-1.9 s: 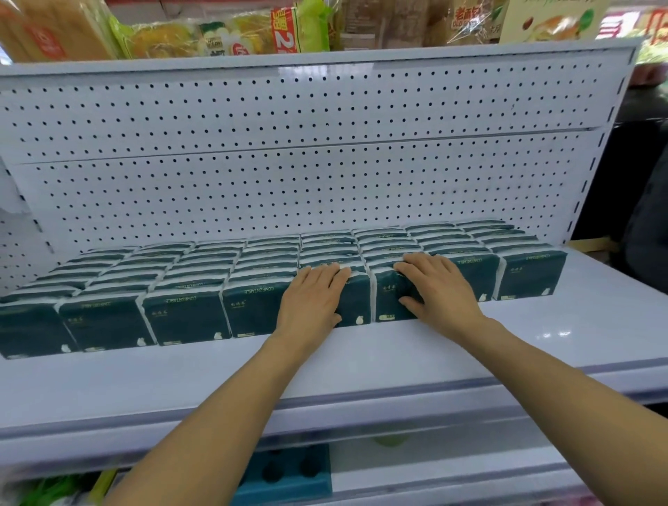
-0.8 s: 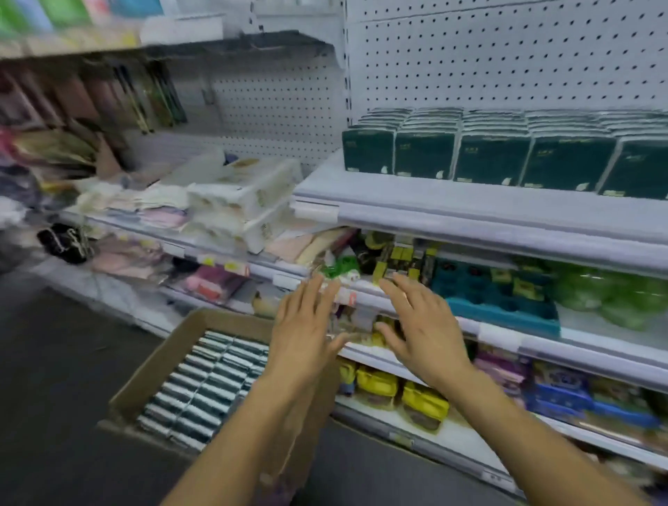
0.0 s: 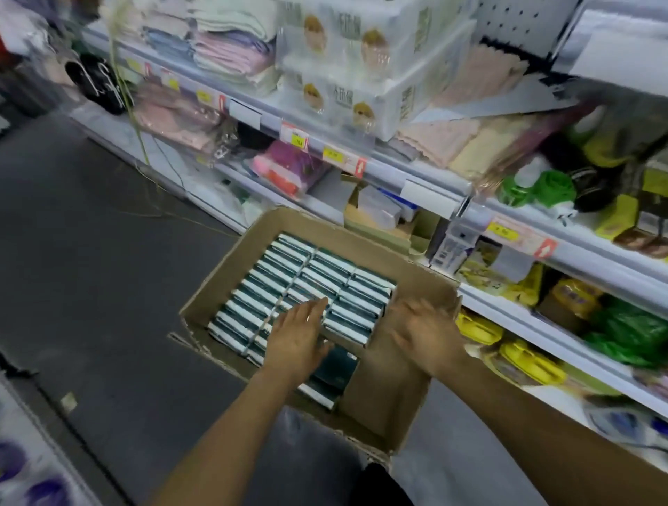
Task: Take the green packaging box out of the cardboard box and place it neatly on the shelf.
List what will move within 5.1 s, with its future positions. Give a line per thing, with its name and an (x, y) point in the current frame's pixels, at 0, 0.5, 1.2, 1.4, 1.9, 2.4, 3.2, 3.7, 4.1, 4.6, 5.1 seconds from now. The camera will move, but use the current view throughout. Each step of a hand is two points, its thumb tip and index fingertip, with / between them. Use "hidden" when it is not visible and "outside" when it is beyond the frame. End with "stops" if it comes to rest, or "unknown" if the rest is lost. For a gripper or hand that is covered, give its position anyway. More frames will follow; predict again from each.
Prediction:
green tissue pack: (348, 327) (353, 331) (384, 309) (419, 338) outside hidden hidden hidden hidden hidden hidden
green tissue pack: (355, 313) (354, 317) (350, 334) (368, 357) outside hidden hidden hidden hidden hidden hidden
left hand: (333, 336)/(325, 292) (329, 346)/(337, 322) (334, 326)/(336, 302) (360, 321)/(370, 320) outside unknown
right hand: (390, 327)/(387, 304) (362, 331)/(369, 326) (407, 323)/(406, 305) (474, 362)/(471, 342) outside unknown

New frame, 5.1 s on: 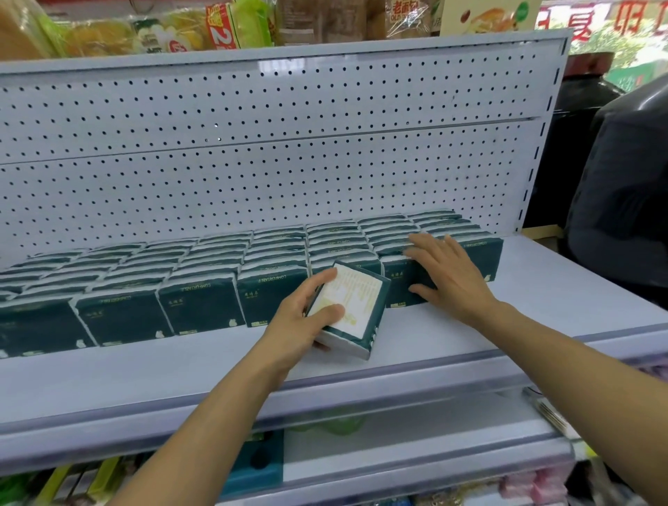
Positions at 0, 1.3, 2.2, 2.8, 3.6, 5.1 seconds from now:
green tissue pack: (351, 308) (502, 296) (474, 268) (514, 304) hidden hidden
left hand: (338, 303)/(338, 270) (429, 281)/(427, 249) (420, 281)/(415, 237) (342, 489)/(308, 406) outside outside
right hand: (412, 288)/(408, 250) (501, 302)/(497, 270) (472, 271)/(468, 241) (404, 458)/(399, 394) outside outside

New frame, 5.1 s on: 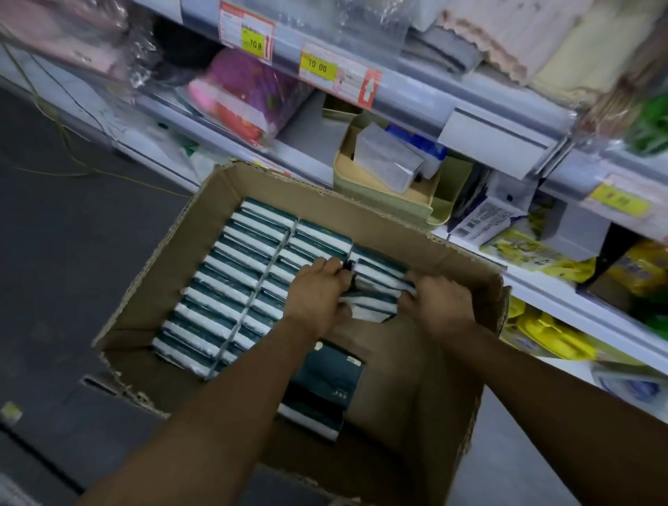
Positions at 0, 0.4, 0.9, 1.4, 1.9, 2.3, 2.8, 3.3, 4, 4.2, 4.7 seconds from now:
green tissue pack: (378, 286) (430, 294) hidden hidden hidden hidden hidden hidden hidden hidden hidden
green tissue pack: (365, 306) (365, 352) hidden hidden hidden hidden hidden hidden hidden hidden hidden
left hand: (347, 306)/(343, 289) (321, 331)/(344, 322) unknown
right hand: (401, 286)/(401, 277) (485, 335)/(481, 303) unknown

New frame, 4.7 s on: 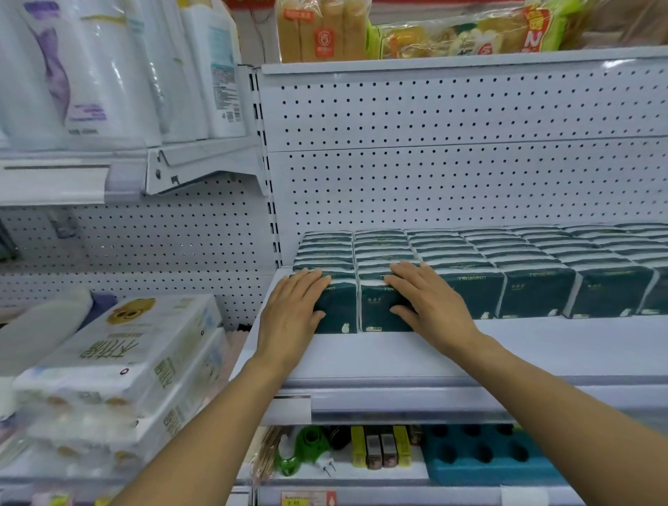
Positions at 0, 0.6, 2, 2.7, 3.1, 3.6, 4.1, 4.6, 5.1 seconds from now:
green tissue pack: hidden hidden outside outside outside outside (369, 472) (514, 337) (489, 317)
green tissue pack: outside outside outside outside outside outside outside (435, 411) (421, 343)
left hand: (318, 319)/(323, 281) (321, 331)/(310, 280) outside outside outside outside (304, 497)/(302, 454) (428, 385)/(399, 369) (415, 319)/(385, 312)
right hand: (397, 309)/(392, 279) (372, 317)/(377, 278) outside outside outside outside (389, 494)/(390, 486) (521, 316)/(523, 282) (489, 337)/(478, 294)

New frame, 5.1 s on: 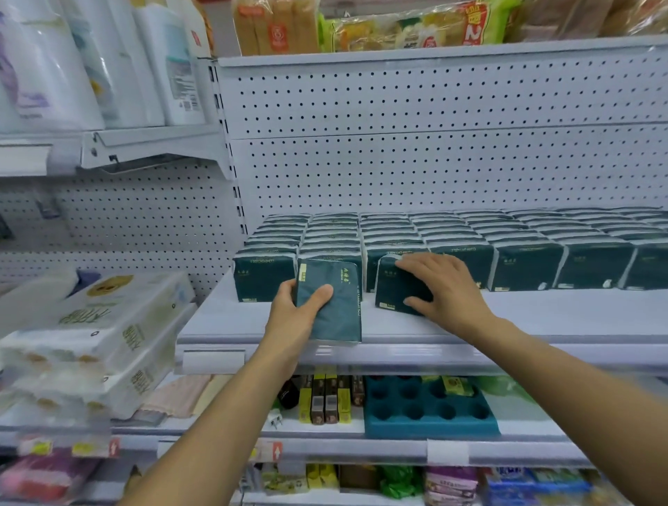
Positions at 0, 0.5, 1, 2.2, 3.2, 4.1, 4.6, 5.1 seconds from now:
green tissue pack: (407, 285) (390, 277) (396, 275) stops
green tissue pack: (329, 300) (328, 295) (368, 284) (465, 279) (456, 272) stops
left hand: (329, 282)/(312, 278) (331, 279)/(314, 277) (354, 283)/(348, 268) (384, 293)/(396, 260) (396, 326)/(388, 275) outside/(73, 503) outside outside
right hand: (407, 303)/(399, 265) (396, 288)/(385, 256) (374, 338)/(373, 263) (476, 288)/(470, 258) (437, 319)/(440, 278) outside/(136, 497) outside outside

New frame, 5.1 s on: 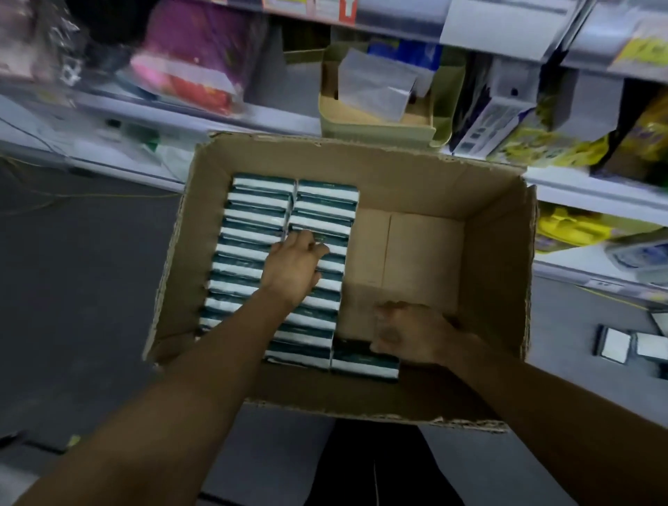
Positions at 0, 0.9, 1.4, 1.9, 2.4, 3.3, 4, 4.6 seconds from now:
green tissue pack: (365, 361) (416, 298) outside hidden hidden hidden hidden hidden
green tissue pack: (316, 246) (341, 247) (667, 225) hidden hidden hidden hidden hidden
left hand: (317, 268)/(324, 245) (332, 230)/(320, 233) (647, 152)/outside unknown
right hand: (369, 341)/(369, 320) (426, 308)/(431, 301) outside unknown

